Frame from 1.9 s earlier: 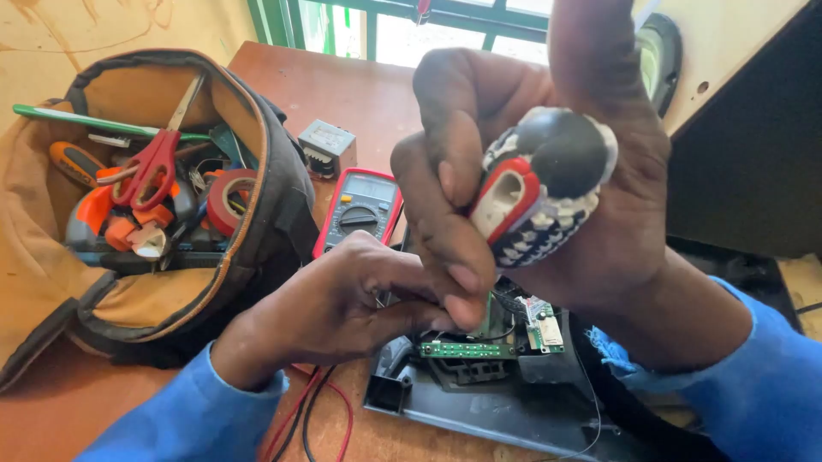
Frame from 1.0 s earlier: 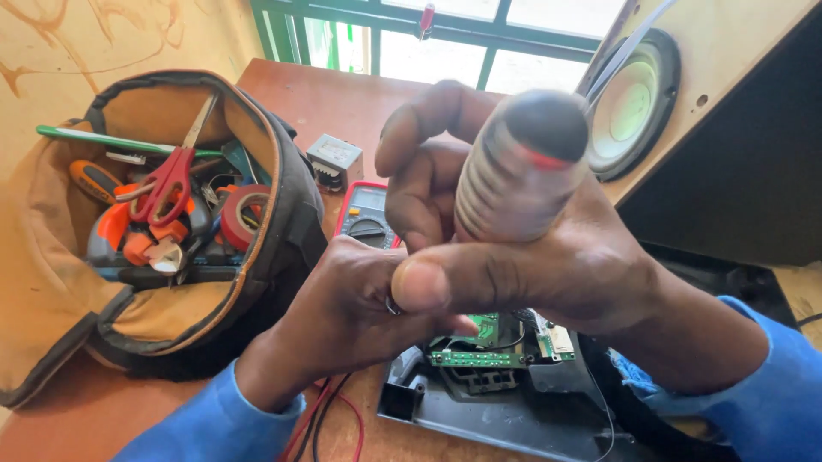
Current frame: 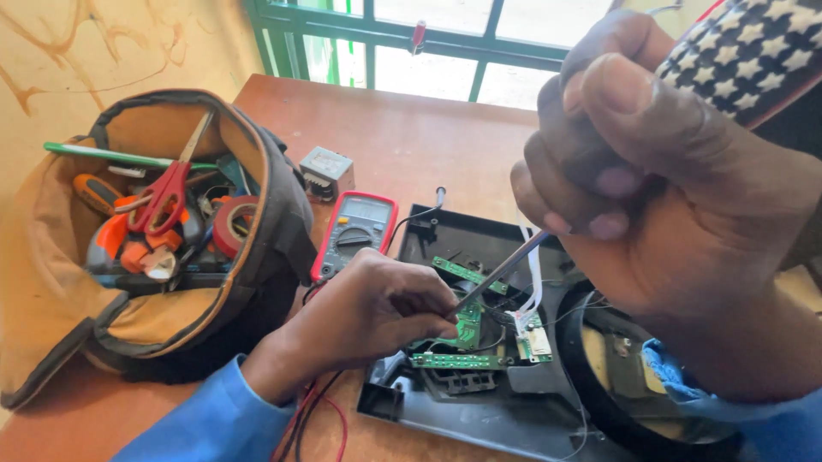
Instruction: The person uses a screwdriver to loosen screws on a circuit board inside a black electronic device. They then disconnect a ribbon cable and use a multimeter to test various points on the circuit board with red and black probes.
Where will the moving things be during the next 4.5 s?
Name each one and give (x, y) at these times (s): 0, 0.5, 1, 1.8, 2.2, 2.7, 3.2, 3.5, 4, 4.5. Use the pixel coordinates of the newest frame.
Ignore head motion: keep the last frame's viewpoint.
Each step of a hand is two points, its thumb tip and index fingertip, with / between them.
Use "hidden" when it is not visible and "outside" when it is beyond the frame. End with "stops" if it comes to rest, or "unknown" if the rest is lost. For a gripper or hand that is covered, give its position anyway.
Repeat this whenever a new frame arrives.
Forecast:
stars-and-stripes screwdriver: (668, 115) (643, 225) (631, 280) (519, 295) (521, 305) (524, 320) (533, 279) (519, 254) (546, 227) (554, 222)
left hand: (459, 332)/(452, 319) (540, 260)/(534, 280) (467, 310)/(466, 298) (446, 365)/(445, 368) (446, 368)/(452, 363) (452, 371)/(447, 351) (510, 337)/(504, 328) (507, 325)/(502, 312) (499, 321)/(515, 297) (509, 321)/(495, 302)

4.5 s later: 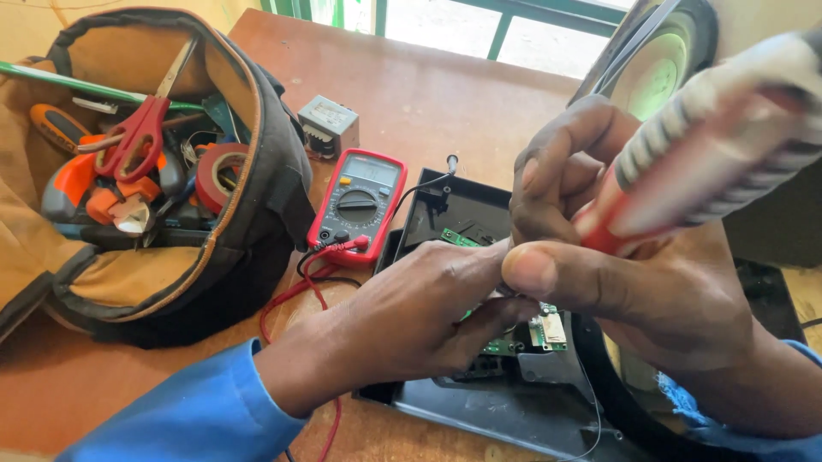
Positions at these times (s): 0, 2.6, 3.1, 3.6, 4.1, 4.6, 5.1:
stars-and-stripes screwdriver: (636, 199) hidden (633, 256) (564, 251) (633, 200) (579, 141) (579, 173)
left hand: (539, 313)/(522, 289) (427, 295)/(493, 264) (432, 302)/(487, 261) (430, 301)/(487, 259) (435, 302)/(488, 261) (444, 299)/(491, 256) (444, 302)/(488, 261)

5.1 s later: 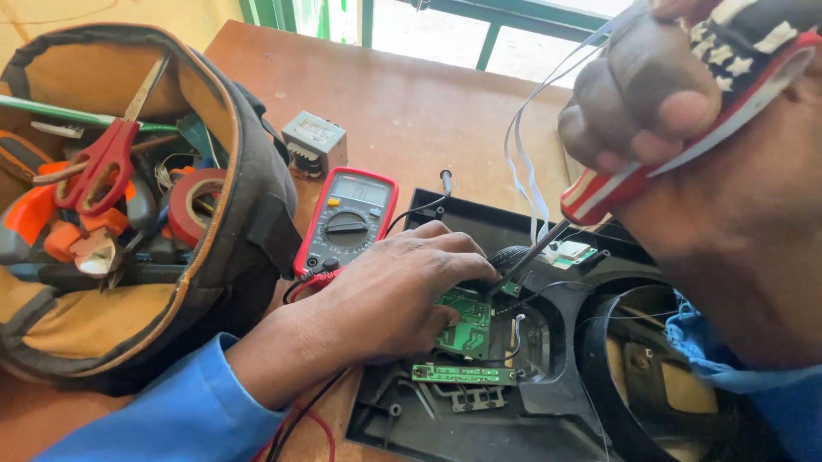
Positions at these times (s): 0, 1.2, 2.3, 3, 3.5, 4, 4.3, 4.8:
stars-and-stripes screwdriver: (604, 190) (647, 114) outside outside outside (746, 145) (559, 173) (528, 167)
left hand: (446, 322)/(492, 277) (568, 269)/(523, 256) (492, 294)/(456, 300) (605, 272)/(587, 281) (498, 320)/(473, 291) (452, 359)/(450, 300) (456, 348)/(465, 279) (452, 291)/(460, 285)
right hand: outside/(673, 37) (564, 129)/(573, 49) outside outside unknown

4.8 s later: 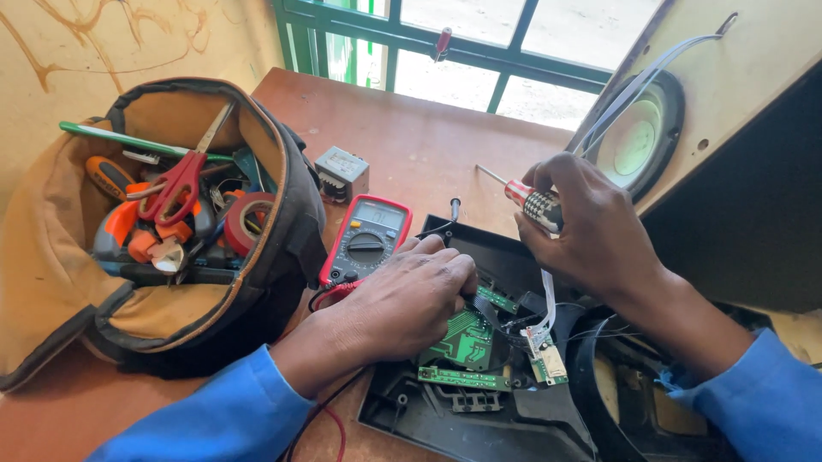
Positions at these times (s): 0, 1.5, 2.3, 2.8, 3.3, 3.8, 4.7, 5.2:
stars-and-stripes screwdriver: (523, 196) (506, 202) (478, 202) stops
square green circuit board: (462, 339) (459, 328) (467, 329) (473, 311) (474, 313) (467, 321) (467, 332) (469, 319)
thin black wire with small white plug: (509, 356) (509, 356) hidden hidden (507, 300) (508, 305) (529, 335) (522, 385)
left hand: (455, 303)/(462, 298) (444, 369)/(468, 296) (454, 371)/(479, 294) (479, 337)/(469, 293) (471, 320)/(468, 324) (458, 317)/(442, 328) (471, 341)/(456, 325) (471, 348)/(471, 288)
right hand: (519, 219)/(541, 191) (507, 224)/(496, 201) (468, 376)/(469, 272) (477, 342)/(462, 274) (497, 333)/(484, 345) (503, 346)/(480, 370) (528, 328)/(502, 309) (561, 430)/(527, 423)

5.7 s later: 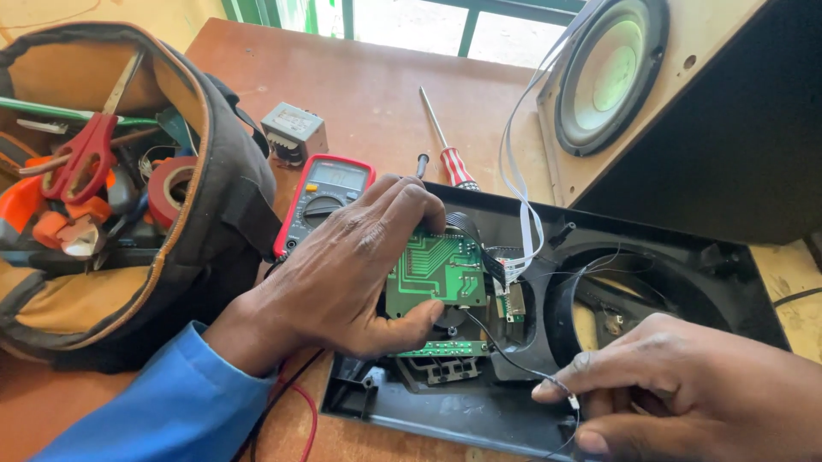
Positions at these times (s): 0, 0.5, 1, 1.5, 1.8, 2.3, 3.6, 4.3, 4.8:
square green circuit board: (437, 273) (440, 275) (452, 298) (465, 276) (470, 279) (464, 292) (451, 269) (450, 281) (453, 283)
black ribbon cable with white plug: (478, 246) (478, 246) (478, 246) (527, 244) (529, 252) (520, 263) (560, 264) (549, 263) (547, 260)
left hand: (440, 305)/(434, 237) (442, 309)/(438, 239) (450, 340)/(454, 263) (440, 304)/(480, 237) (467, 294)/(484, 247) (468, 298)/(470, 267) (448, 276)/(439, 242) (449, 276)/(440, 239) (451, 287)/(444, 249)
right hand: (575, 437)/(527, 409) (587, 428)/(532, 384) (512, 337)/(498, 255) (549, 270)/(517, 226) (511, 274)/(501, 249) (499, 273)/(499, 271) (511, 283)/(513, 284) (514, 282)/(522, 288) (519, 281)/(524, 289)

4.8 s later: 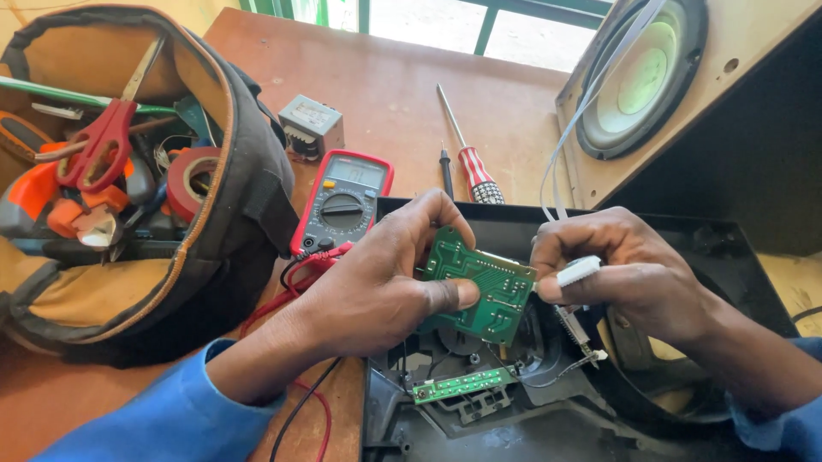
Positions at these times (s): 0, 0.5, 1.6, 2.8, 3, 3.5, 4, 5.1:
square green circuit board: (475, 289) (467, 292) (438, 281) hidden hidden hidden hidden (453, 299)
small green and white circuit module: (575, 331) (575, 331) (575, 331) (555, 316) (562, 316) (589, 300) (583, 299) (630, 245)
black ribbon cable with white plug: (579, 269) (562, 279) (566, 289) (559, 277) stops
left hand: (473, 292)/(467, 253) (499, 296)/(457, 255) (477, 261)/(403, 242) (526, 325)/(507, 306) (532, 324)/(531, 288) (557, 293)/(540, 298) (544, 298)/(525, 309) (459, 249)/(485, 226)
right hand: (544, 289)/(547, 297) (530, 289)/(534, 291) (537, 305)/(549, 311) (550, 354)/(590, 304) (568, 349)/(594, 290) (580, 325)/(600, 286) (575, 311)/(584, 296) (584, 280)/(588, 241)

